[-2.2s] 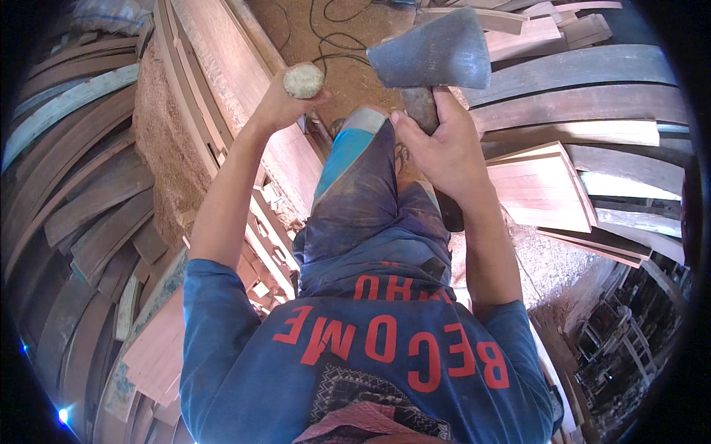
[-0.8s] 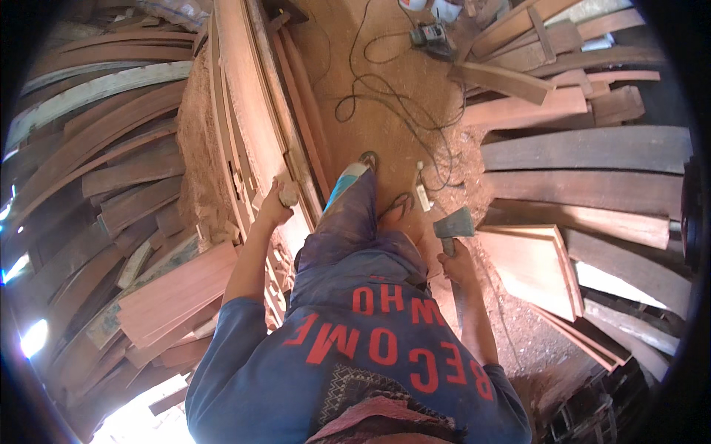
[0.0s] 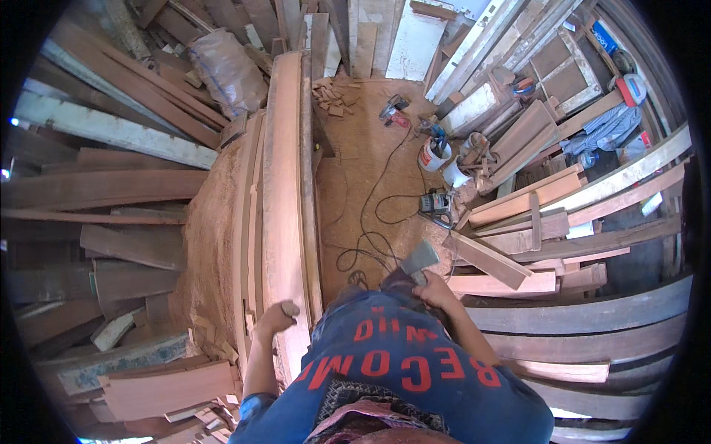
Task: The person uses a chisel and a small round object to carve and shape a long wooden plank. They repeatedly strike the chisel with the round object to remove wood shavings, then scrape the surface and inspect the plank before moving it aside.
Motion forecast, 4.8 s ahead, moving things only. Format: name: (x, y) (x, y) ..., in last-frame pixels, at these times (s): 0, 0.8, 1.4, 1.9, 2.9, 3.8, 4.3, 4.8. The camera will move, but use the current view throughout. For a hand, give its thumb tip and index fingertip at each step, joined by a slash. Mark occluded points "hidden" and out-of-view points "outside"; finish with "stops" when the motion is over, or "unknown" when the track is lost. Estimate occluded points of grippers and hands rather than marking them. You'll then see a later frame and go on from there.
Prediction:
small axe with dark handle: (422, 280) (431, 150) (412, 124) (362, 112) (313, 45) (333, 40) (333, 33) (320, 43)
wide chisel with round wooden handle: (286, 311) (284, 49) (305, 1) (308, 32) (299, 40) (307, 39) (307, 43) (307, 48)
left hand: (296, 324)/(295, 307) (304, 55)/(300, 40) (321, 5)/outside (316, 35)/(315, 33) (307, 41)/(306, 39) (314, 41)/(315, 40) (314, 44)/(316, 43) (313, 51)/(316, 48)
right hand: (414, 290)/(416, 278) (423, 153)/(428, 153) (402, 124)/(407, 125) (351, 115)/(356, 114) (311, 45)/(318, 44) (325, 42)/(332, 41) (324, 34)/(333, 34) (314, 43)/(323, 47)

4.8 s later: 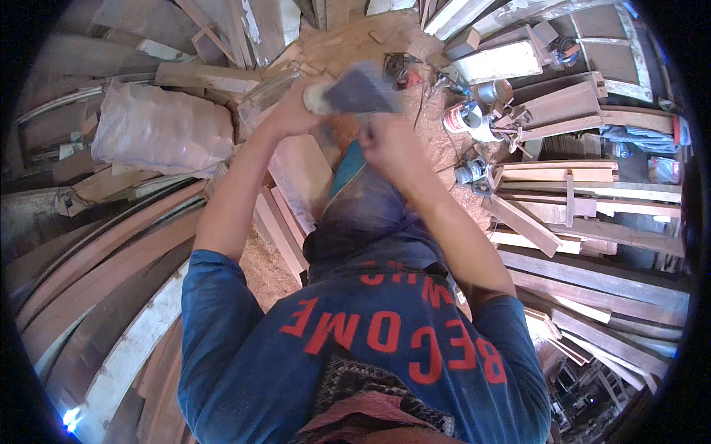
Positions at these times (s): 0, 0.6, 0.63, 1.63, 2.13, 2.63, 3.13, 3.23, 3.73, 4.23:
small axe with dark handle: (369, 122) (386, 136) (387, 137) (375, 144) (382, 137) (383, 139) (470, 184) (475, 188) (420, 132) (302, 238)
wide chisel with round wooden handle: (315, 102) (290, 85) (291, 86) (316, 119) (295, 93) (266, 96) (302, 209) (315, 221) (340, 236) (379, 299)
long grooved wooden plank with mortises: (302, 181) (302, 181) (302, 181) (302, 181) (302, 181) (302, 181) (302, 181) (302, 181) (356, 284) (387, 346)
left hand: (336, 115)/(329, 91) (323, 93)/(312, 82) (323, 95)/(313, 85) (334, 127)/(329, 103) (323, 100)/(311, 90) (290, 94)/(279, 89) (313, 212)/(301, 190) (321, 226)/(311, 204) (353, 215)/(335, 201) (379, 279)/(351, 283)
right hand: (360, 130)/(376, 129) (379, 147)/(389, 136) (381, 148)/(390, 137) (360, 145)/(370, 146) (373, 143)/(382, 138) (382, 150)/(386, 143) (463, 191)/(462, 181) (468, 196)/(466, 186) (423, 154)/(406, 136) (315, 227)/(291, 238)

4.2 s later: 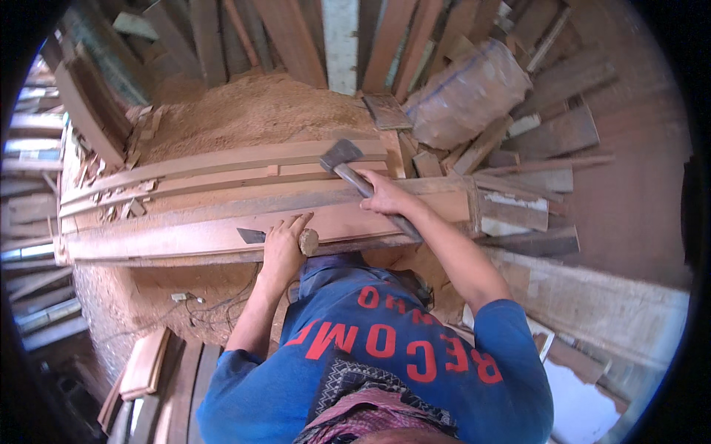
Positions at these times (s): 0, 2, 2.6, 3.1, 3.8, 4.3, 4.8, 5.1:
small axe with dark handle: (362, 184) (327, 167) stops
wide chisel with round wooden handle: (279, 239) hidden hidden (548, 119) (452, 217) (434, 234) (445, 207) (459, 203)
long grooved wooden plank with mortises: (228, 234) (235, 251) (235, 251) (235, 251) (243, 260) (250, 280) (247, 263) (238, 251)
right hand: (366, 199)/(361, 172) (502, 249)/(497, 232) (587, 239)/(595, 218) (529, 134)/(527, 120) (449, 225)/(448, 224) (435, 247)/(433, 244) (447, 221)/(444, 218) (451, 214)/(454, 209)

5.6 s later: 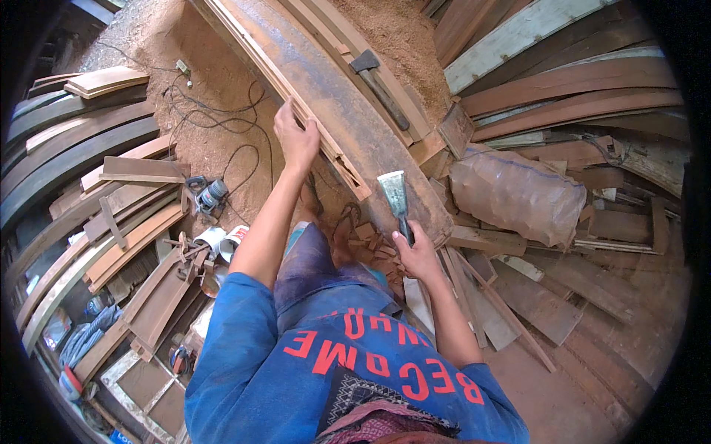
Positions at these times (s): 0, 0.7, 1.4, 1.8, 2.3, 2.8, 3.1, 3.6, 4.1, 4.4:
wide chisel with round wooden handle: (403, 223) (409, 221) (392, 224) (396, 223) (411, 219) (369, 228) (364, 226) (417, 212) (406, 223) (385, 217)
long grooved wooden plank with mortises: (272, 75) (276, 86) (278, 81) (282, 87) (279, 84) (276, 78) (271, 76) (277, 75) (277, 78) (277, 82)
left hand: (314, 123)/(292, 102) (338, 179)/(344, 173) (289, 74)/(245, 76) (303, 95)/(262, 84) (342, 170)/(352, 157) (321, 128)/(314, 110) (319, 129)/(313, 110) (346, 171)/(356, 156) (294, 84)/(269, 81) (302, 93)/(268, 85)
right hand: (397, 234)/(405, 225) (398, 231)/(406, 223) (391, 233)/(397, 218) (398, 234)/(404, 216) (405, 230)/(412, 221) (366, 235)/(363, 237) (363, 237)/(373, 224) (408, 216)/(417, 206) (401, 231)/(410, 217) (387, 228)/(393, 211)

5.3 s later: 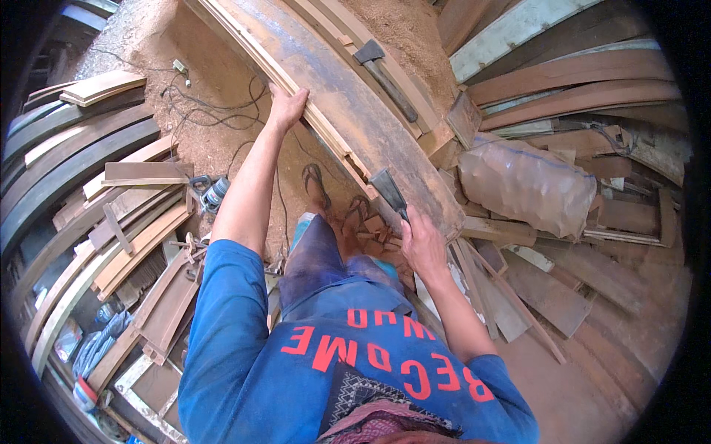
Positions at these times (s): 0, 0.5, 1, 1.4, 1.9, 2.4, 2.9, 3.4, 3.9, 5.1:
wide chisel with round wooden handle: (402, 212) (391, 192) (393, 198) (410, 193) (369, 213) (369, 211) (363, 199) (360, 199) (401, 146) (235, 9)
long grooved wooden plank with mortises: (280, 75) (282, 74) (278, 75) (281, 75) (281, 74) (280, 74) (284, 74) (280, 73) (265, 62) outside
left hand: (307, 88)/(269, 78) (309, 88)/(274, 80) (309, 90)/(272, 81) (309, 89)/(271, 83) (311, 89)/(272, 82) (308, 89)/(273, 80) (311, 91)/(276, 80) (309, 89)/(270, 79) (315, 93)/(278, 82) (189, 115)/(188, 113)
right hand: (401, 219)/(407, 201) (395, 207)/(399, 189) (396, 207)/(399, 190) (404, 162)/(391, 163) (371, 221)/(374, 224) (371, 217)/(376, 222) (365, 209)/(371, 213) (361, 207)/(367, 212) (386, 148)/(393, 150) (228, 15)/(236, 14)

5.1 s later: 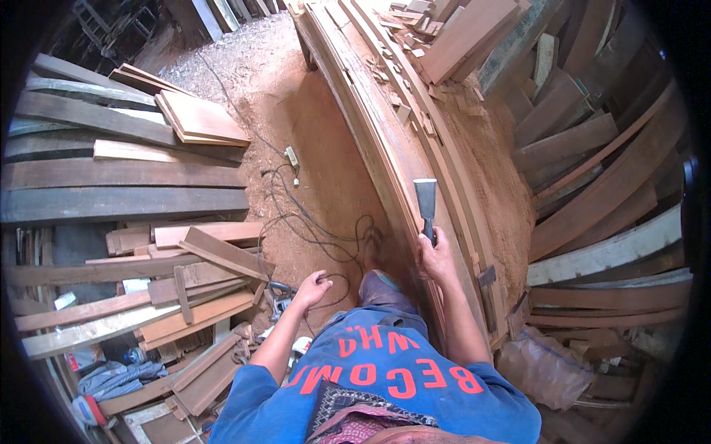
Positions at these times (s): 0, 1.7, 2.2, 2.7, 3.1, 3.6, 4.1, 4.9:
wide chisel with round wooden handle: (428, 228) (379, 91) (369, 95) (372, 88) (357, 104) (354, 105) (347, 103) (375, 55)
long grooved wooden plank with mortises: (381, 150) (356, 84) (352, 85) (353, 86) (351, 89) (353, 91) (349, 86) (350, 83)
left hand: (332, 281)/(324, 269) (383, 143)/(365, 126) (385, 144)/(360, 126) (384, 145)/(360, 125) (384, 156)/(373, 136) (380, 159)/(383, 153) (376, 155)/(377, 152) (381, 140)/(365, 125)
right hand: (422, 234)/(425, 231) (374, 91)/(378, 97) (366, 92)/(373, 103) (369, 86)/(376, 97) (356, 101)/(359, 110) (350, 104)/(358, 112) (343, 102)/(352, 110) (376, 51)/(370, 59)

